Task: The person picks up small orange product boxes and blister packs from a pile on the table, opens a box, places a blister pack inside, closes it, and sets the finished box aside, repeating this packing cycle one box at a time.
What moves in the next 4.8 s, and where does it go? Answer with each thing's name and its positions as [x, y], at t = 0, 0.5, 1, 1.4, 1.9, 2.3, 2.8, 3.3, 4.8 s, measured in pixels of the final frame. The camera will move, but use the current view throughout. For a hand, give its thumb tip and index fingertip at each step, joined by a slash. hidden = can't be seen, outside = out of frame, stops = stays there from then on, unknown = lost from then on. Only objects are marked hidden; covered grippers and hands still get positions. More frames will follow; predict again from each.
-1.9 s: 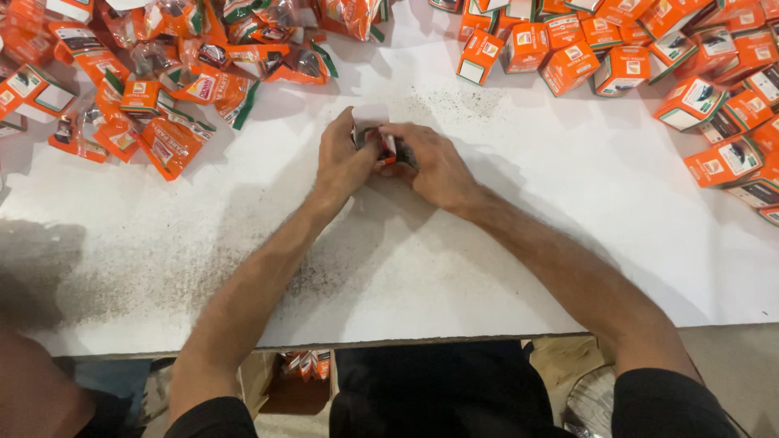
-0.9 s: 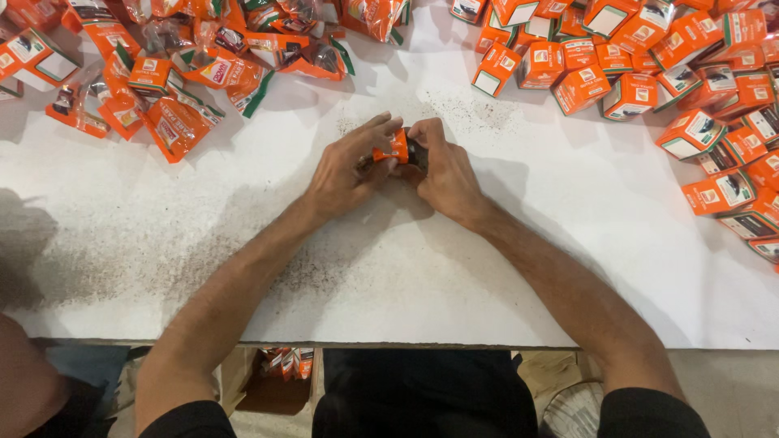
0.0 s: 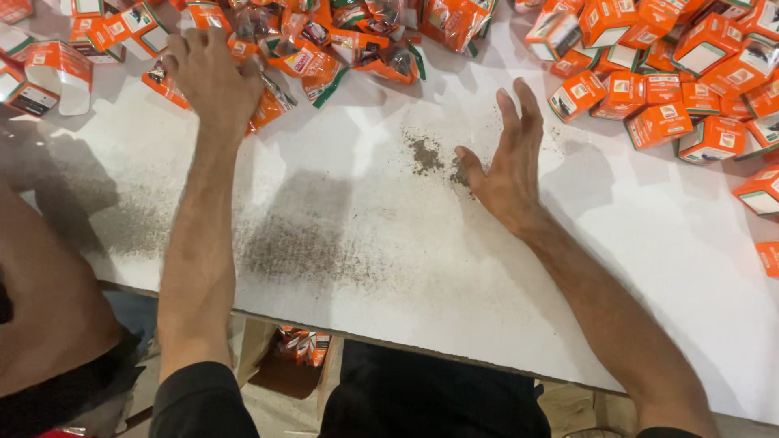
small orange product box: [219, 67] [362, 83] [407, 171] [426, 158] [455, 182] [451, 183] [441, 177] [438, 179] hidden
orange and clear blister pack: [265, 107] [265, 107] [280, 117] [386, 158] [454, 174] [459, 172] [448, 175] [446, 177] hidden
left hand: [258, 50]/[227, 26] [370, 106]/[357, 65] [290, 154]/[295, 109] [383, 170]/[378, 144] [423, 179]/[434, 168] [443, 174]/[446, 163] [438, 161]/[434, 158] [438, 165]/[437, 164] unknown
right hand: [461, 153]/[505, 93] [428, 177]/[442, 125] [435, 178]/[452, 110] [433, 182]/[438, 129] [448, 205]/[459, 170] [446, 206]/[458, 168] [447, 203]/[459, 160] [448, 205]/[450, 172] [478, 164]/[508, 114]

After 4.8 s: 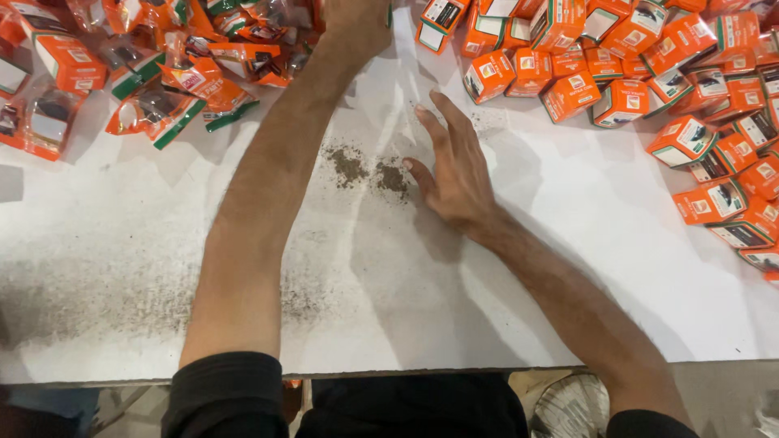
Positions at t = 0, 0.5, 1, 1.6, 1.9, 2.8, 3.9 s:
small orange product box: hidden [405, 41] [465, 113] [423, 133] [394, 160] [383, 167] [389, 171]
orange and clear blister pack: hidden hidden hidden [352, 83] [331, 112] [383, 166] hidden
orange and clear blister pack: hidden hidden hidden [288, 76] [301, 98] stops
right hand: [405, 161]/[423, 106] [419, 141]/[438, 87] [456, 120]/[476, 86] [419, 159]/[429, 135] [395, 189]/[412, 139] [396, 197]/[398, 144] [401, 194]/[412, 159]

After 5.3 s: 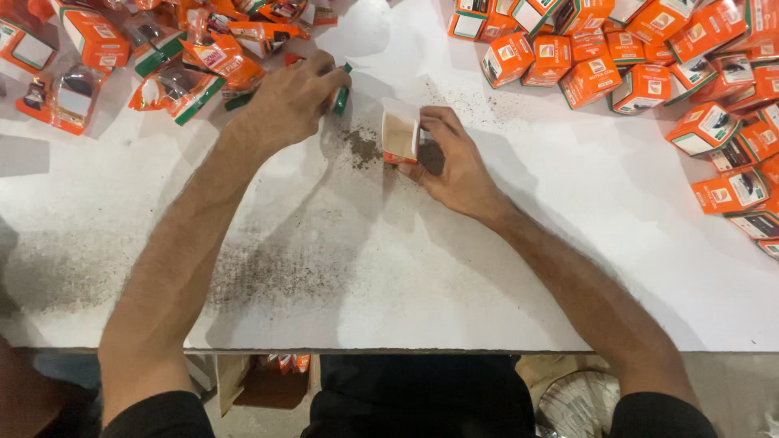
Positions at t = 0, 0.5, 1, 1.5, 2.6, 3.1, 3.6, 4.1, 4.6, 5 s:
small orange product box: [399, 141] [410, 155] [401, 149] [395, 145] [404, 149] [471, 48] hidden hidden hidden hidden
orange and clear blister pack: [326, 88] [403, 141] [399, 143] [392, 144] hidden hidden hidden hidden hidden hidden
orange and clear blister pack: [229, 63] [229, 63] [229, 63] [229, 63] [229, 63] [229, 63] [218, 62] [211, 61] [393, 146] [395, 141]
left hand: [323, 102]/[346, 78] [393, 171]/[399, 143] [398, 143]/[387, 120] [378, 130]/[392, 131] [395, 166]/[400, 152] [345, 109]/[341, 73] unknown
right hand: [402, 167]/[413, 124] [409, 173]/[409, 135] [411, 175]/[417, 124] [415, 173]/[406, 136] [412, 173]/[417, 143] [443, 101]/[484, 59] [395, 163]/[418, 94] [387, 172]/[395, 128] [401, 175]/[403, 141] [399, 178]/[402, 134]

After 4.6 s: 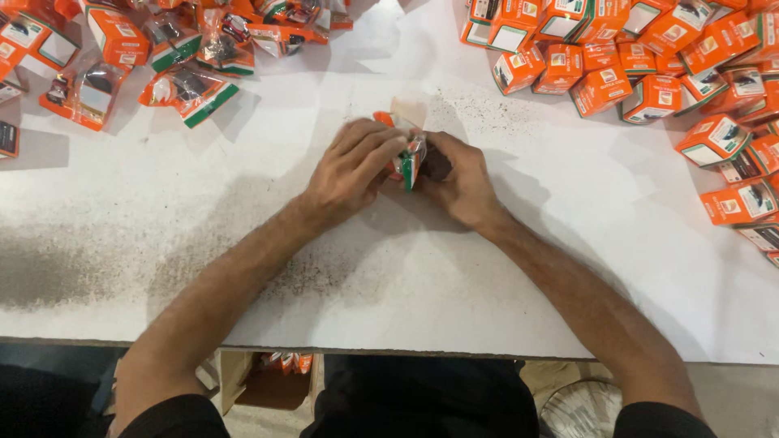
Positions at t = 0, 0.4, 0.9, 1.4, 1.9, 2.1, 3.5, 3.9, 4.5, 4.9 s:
small orange product box: hidden hidden hidden hidden hidden hidden hidden hidden outside [428, 90]
small orange product box: hidden hidden hidden hidden hidden hidden hidden [277, 125] [277, 125] [280, 106]
small orange product box: hidden hidden hidden hidden hidden hidden [21, 5] [138, 55] [115, 34] [115, 34]
left hand: [397, 169]/[405, 142] [401, 151]/[406, 134] [400, 138]/[395, 128] [393, 140]/[399, 136] [399, 169]/[404, 148] [402, 174]/[398, 162] unknown
right hand: [411, 178]/[413, 145] [408, 181]/[413, 139] [408, 180]/[422, 130] [415, 182]/[411, 144] [417, 179]/[434, 144] [419, 181]/[432, 145] [413, 168]/[422, 119] [408, 184]/[420, 125] [402, 176]/[402, 125] [394, 174]/[394, 122]

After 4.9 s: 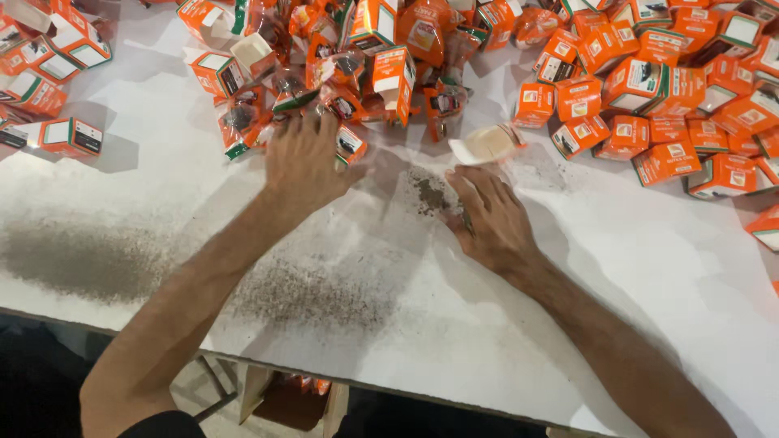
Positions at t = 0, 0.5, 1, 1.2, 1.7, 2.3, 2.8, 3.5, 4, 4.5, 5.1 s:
small orange product box: [489, 145] [476, 214] [464, 218] [459, 219] [451, 220] [450, 213] [450, 213] [455, 217] [458, 219] hidden hidden
orange and clear blister pack: [444, 103] [446, 94] [426, 98] [416, 143] [446, 211] [446, 206] [445, 207] hidden hidden hidden hidden
small orange product box: [348, 146] [480, 146] [480, 146] [480, 146] [480, 146] [480, 146] [480, 146] [480, 146] [480, 146] [490, 136] [474, 202]
small orange product box: [393, 80] [393, 80] [366, 84] [368, 95] stops
left hand: [356, 160]/[332, 112] [434, 135]/[455, 111] [442, 100]/[443, 78] [421, 160]/[415, 136] [462, 236]/[461, 221] [452, 201]/[445, 194] [445, 203]/[447, 198] [451, 237]/[458, 222] [438, 242]/[452, 235] [475, 179]/[474, 128] [371, 152]/[383, 123]
right hand: [445, 218]/[453, 172] [462, 229]/[484, 174] [458, 243]/[471, 202] [454, 242]/[462, 207] [460, 248]/[463, 204] [456, 250]/[479, 192] [470, 244]/[465, 199] [463, 245]/[481, 212] [466, 246]/[470, 224] [529, 190]/[580, 154] [473, 225]/[486, 179]

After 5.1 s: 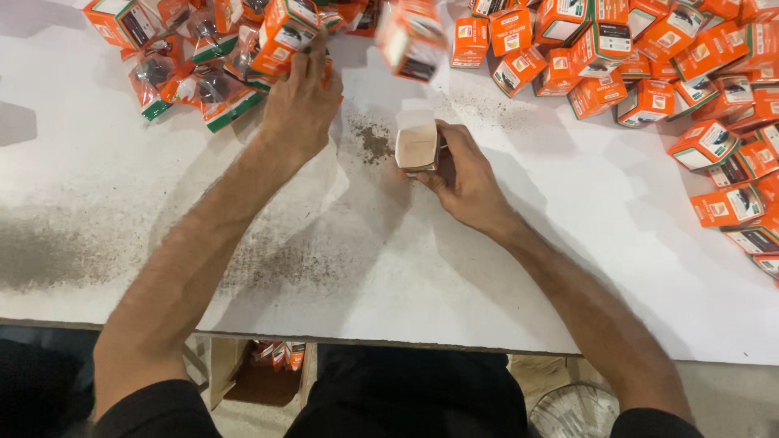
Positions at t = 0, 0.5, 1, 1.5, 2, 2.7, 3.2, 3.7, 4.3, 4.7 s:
small orange product box: [417, 148] [420, 167] [406, 167] [400, 166] [405, 172] [420, 157] hidden hidden hidden hidden
orange and clear blister pack: [319, 68] [398, 168] [403, 162] [399, 164] hidden hidden hidden hidden hidden hidden
small orange product box: hidden [483, 132] [483, 132] [483, 132] [483, 132] [483, 132] [459, 126] [396, 164] [412, 157] [407, 159]
orange and clear blister pack: [247, 58] [247, 58] [247, 58] [247, 58] [247, 58] [247, 58] [247, 58] [258, 54] [410, 167] [408, 156]
left hand: [312, 110]/[321, 77] [379, 168]/[385, 152] [399, 160]/[386, 131] [382, 152]/[390, 152] [399, 188]/[407, 163] [393, 158]/[405, 133] [439, 164]/[441, 119] [271, 65]/[251, 31] [395, 184]/[404, 153] [394, 149]/[382, 121]
right hand: [420, 174]/[429, 126] [413, 193]/[418, 147] [414, 195]/[419, 144] [414, 192]/[412, 163] [416, 193]/[433, 158] [431, 179]/[430, 167] [451, 151]/[486, 104] [391, 192]/[404, 153] [412, 183]/[413, 146] [418, 181]/[414, 137]

